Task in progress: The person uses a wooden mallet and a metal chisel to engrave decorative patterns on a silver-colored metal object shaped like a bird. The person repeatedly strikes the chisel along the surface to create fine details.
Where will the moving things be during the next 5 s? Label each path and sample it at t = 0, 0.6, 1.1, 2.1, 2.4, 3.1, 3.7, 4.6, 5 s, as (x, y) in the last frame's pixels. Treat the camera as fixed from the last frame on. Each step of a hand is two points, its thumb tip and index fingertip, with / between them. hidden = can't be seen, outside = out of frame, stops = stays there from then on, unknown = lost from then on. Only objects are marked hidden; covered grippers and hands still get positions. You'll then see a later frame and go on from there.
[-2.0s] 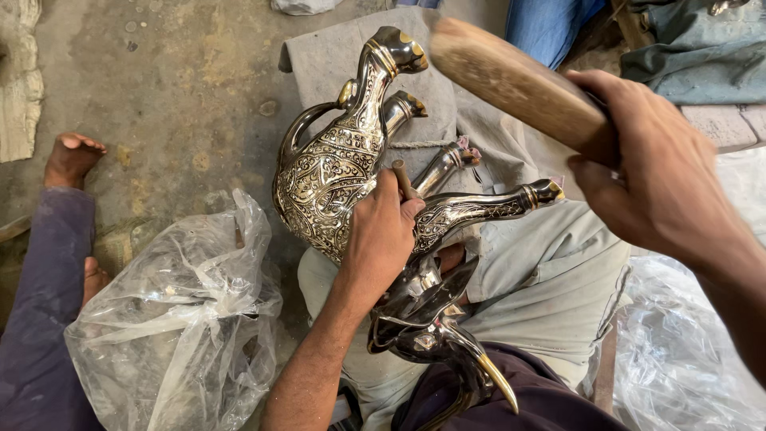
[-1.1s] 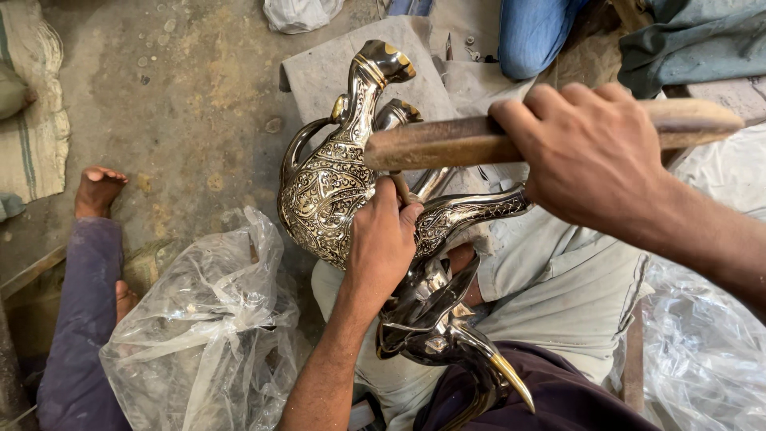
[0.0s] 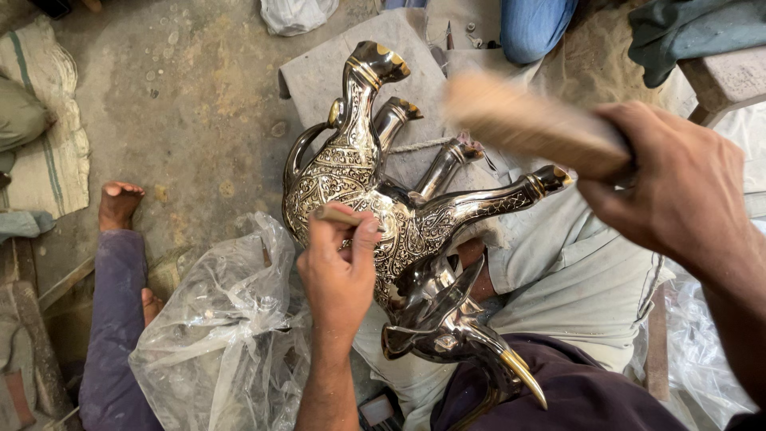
wooden mallet stick: (574, 138) (613, 239) (611, 239) (614, 187) (617, 177) (614, 185) (607, 210) (605, 181) (620, 166)
small metal chisel: (349, 220) (350, 221) (377, 186) (492, 170) stops
left hand: (369, 221)/(356, 214) (371, 225)/(354, 213) (404, 197)/(382, 172) (489, 196)/(484, 166) (491, 195)/(487, 164) (490, 195)/(489, 165) (485, 195)/(485, 167) (485, 194)/(487, 155) (486, 195)/(486, 165)
right hand: (589, 173)/(603, 113) (593, 258)/(611, 243) (592, 257)/(611, 239) (628, 204)/(624, 167) (623, 225)/(629, 185) (622, 229)/(626, 183) (619, 231)/(616, 191) (618, 211)/(618, 165) (616, 225)/(628, 181)

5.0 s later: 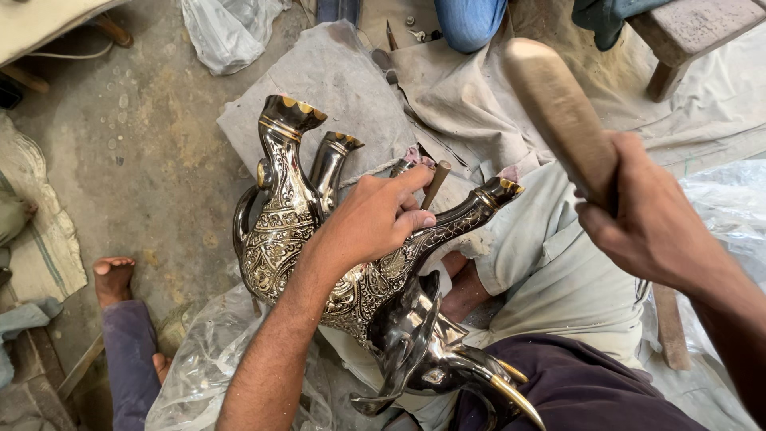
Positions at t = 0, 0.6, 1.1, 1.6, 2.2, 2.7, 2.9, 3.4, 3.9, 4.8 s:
wooden mallet stick: (580, 144) (589, 154) (573, 186) (572, 145) (566, 165) (560, 130) (550, 132) (561, 115) (561, 173) (552, 138)
small metal chisel: (433, 190) (436, 197) (430, 201) (417, 194) (417, 200) (415, 198) (413, 196) (415, 196) (415, 206) (407, 199)
left hand: (436, 218)/(430, 184) (433, 221)/(433, 191) (429, 227)/(431, 193) (426, 222)/(417, 191) (423, 224)/(410, 200) (419, 227)/(406, 206) (419, 226)/(412, 204) (420, 228)/(409, 205) (419, 230)/(408, 206) (418, 227)/(401, 204)
right hand: (589, 210)/(594, 157) (579, 214)/(603, 153) (596, 206)/(580, 167) (578, 197)/(582, 130) (591, 191)/(558, 138) (553, 188)/(564, 139) (553, 199)/(558, 149) (561, 190)/(581, 144) (579, 198)/(555, 145) (583, 163)/(569, 114)

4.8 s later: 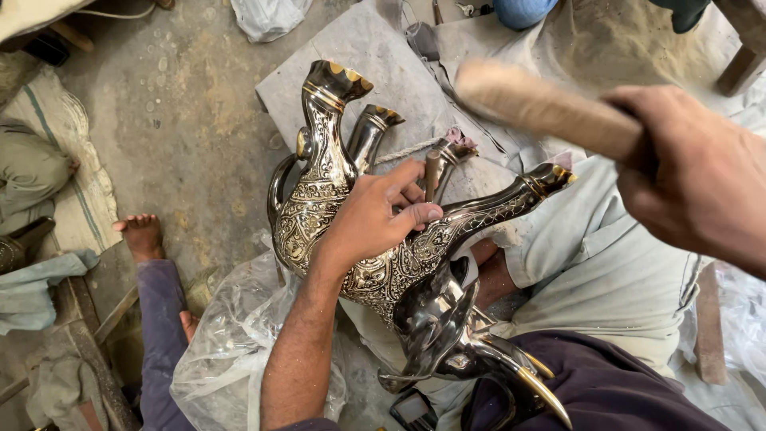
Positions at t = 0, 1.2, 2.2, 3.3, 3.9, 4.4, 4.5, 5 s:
wooden mallet stick: (592, 126) (582, 171) (521, 144) (513, 167) (574, 108) (620, 103) (580, 134) (584, 173)
small metal chisel: (431, 182) (430, 185) (419, 190) (418, 198) (427, 194) (432, 193) (430, 197) (430, 211)
left hand: (440, 212)/(424, 186) (435, 211)/(428, 194) (429, 216)/(421, 193) (428, 220)/(422, 192) (430, 222)/(420, 198) (436, 220)/(428, 187) (436, 223)/(428, 184) (433, 234)/(429, 198)
right hand: (624, 155)/(615, 100) (604, 171)/(586, 146) (532, 190)/(537, 139) (550, 185)/(537, 148) (564, 189)/(576, 148) (575, 188)/(592, 142) (604, 204)/(632, 161) (613, 206)/(612, 155)

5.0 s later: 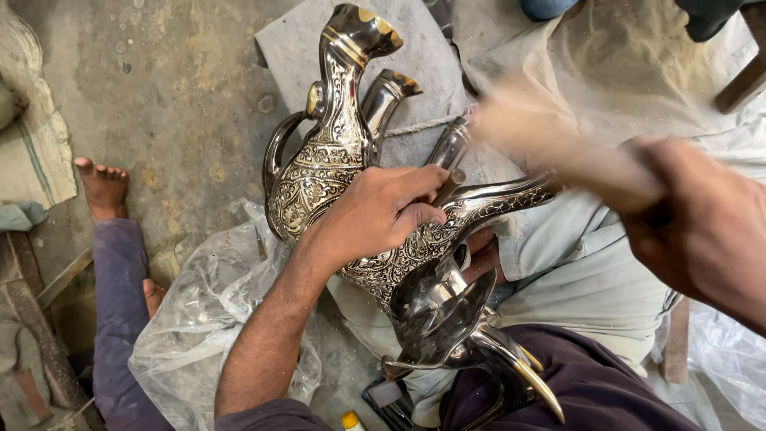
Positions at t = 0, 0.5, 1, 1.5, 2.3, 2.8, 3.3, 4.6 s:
wooden mallet stick: (604, 170) (680, 123) (619, 155) (601, 199) (557, 152) (553, 146) (570, 124) (533, 135)
small metal chisel: (445, 192) (446, 184) (445, 188) (409, 161) (404, 177) (402, 176) (411, 176) (410, 178)
left hand: (446, 217)/(446, 178) (445, 211)/(443, 179) (442, 213)/(446, 177) (422, 180)/(416, 151) (423, 195)/(406, 167) (420, 195)/(401, 177) (430, 197)/(404, 179) (424, 201)/(405, 184)
right hand: (628, 207)/(639, 155) (601, 197)/(637, 155) (617, 216)/(640, 169) (601, 247)/(630, 205) (581, 173)/(570, 142) (584, 168)/(565, 110) (600, 179)/(609, 93) (568, 150)/(563, 138)

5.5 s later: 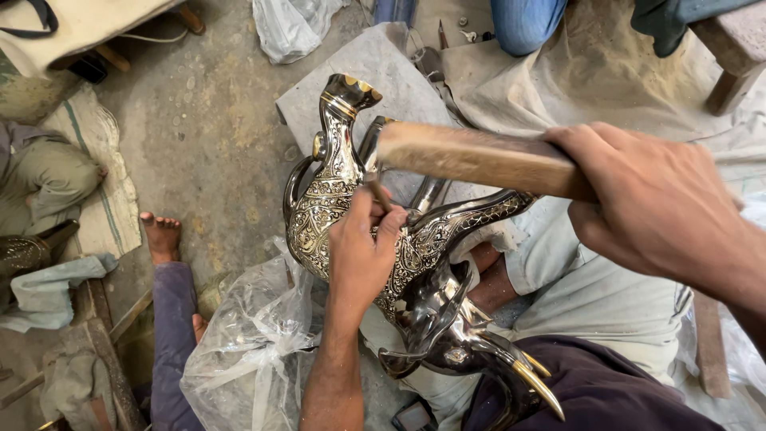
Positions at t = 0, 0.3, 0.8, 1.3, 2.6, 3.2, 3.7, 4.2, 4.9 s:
wooden mallet stick: (545, 170) (547, 162) (495, 141) (506, 149) (645, 284) (560, 370) stops
small metal chisel: (382, 199) (386, 199) (389, 198) (386, 202) (242, 263) (209, 213) hidden hidden hidden
engraved metal elephant statue: (377, 249) (377, 249) (377, 249) (377, 249) (377, 249) (339, 274) (276, 170) (431, 364) (470, 335)
left hand: (402, 208)/(388, 198) (406, 210)/(390, 200) (406, 212)/(393, 201) (404, 214)/(389, 206) (269, 263)/(255, 259) (217, 219)/(217, 216) unknown
right hand: (586, 196)/(567, 136) (586, 190)/(566, 129) (518, 155)/(505, 117) (544, 165)/(512, 121) (624, 306)/(656, 272) (492, 372)/(478, 337) (591, 227)/(530, 183) (622, 258)/(587, 206) (579, 267)/(546, 230)

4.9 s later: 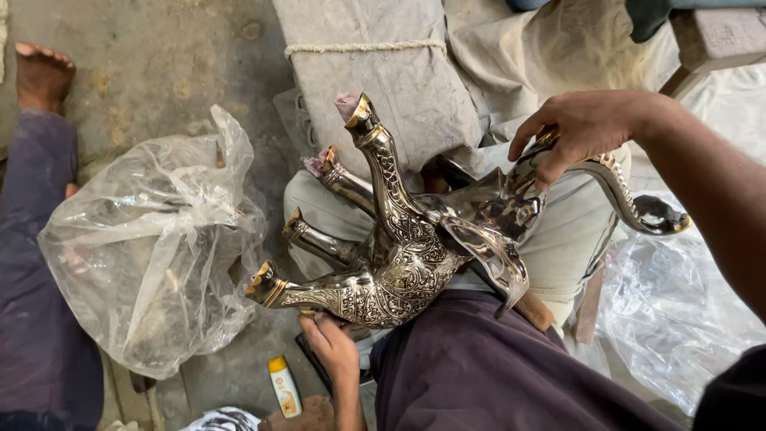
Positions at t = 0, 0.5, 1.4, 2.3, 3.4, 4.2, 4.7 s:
wooden mallet stick: (503, 281) (503, 281) (657, 175) (564, 108) (538, 66) (449, 128) (449, 112)
small metal chisel: hidden (277, 326) (406, 217) (357, 213) hidden hidden (390, 205)
engraved metal elephant statue: (413, 257) (425, 243) stops
left hand: (320, 314)/(322, 308) (294, 317)/(288, 312) (420, 209)/(405, 203) (375, 209)/(356, 198) (403, 205)/(397, 202) stops
right hand: (541, 188)/(516, 160) (558, 287)/(554, 267) (669, 217)/(668, 167) (585, 146)/(604, 99) (474, 120)/(457, 94) (480, 124)/(463, 101) (488, 125)/(465, 101)

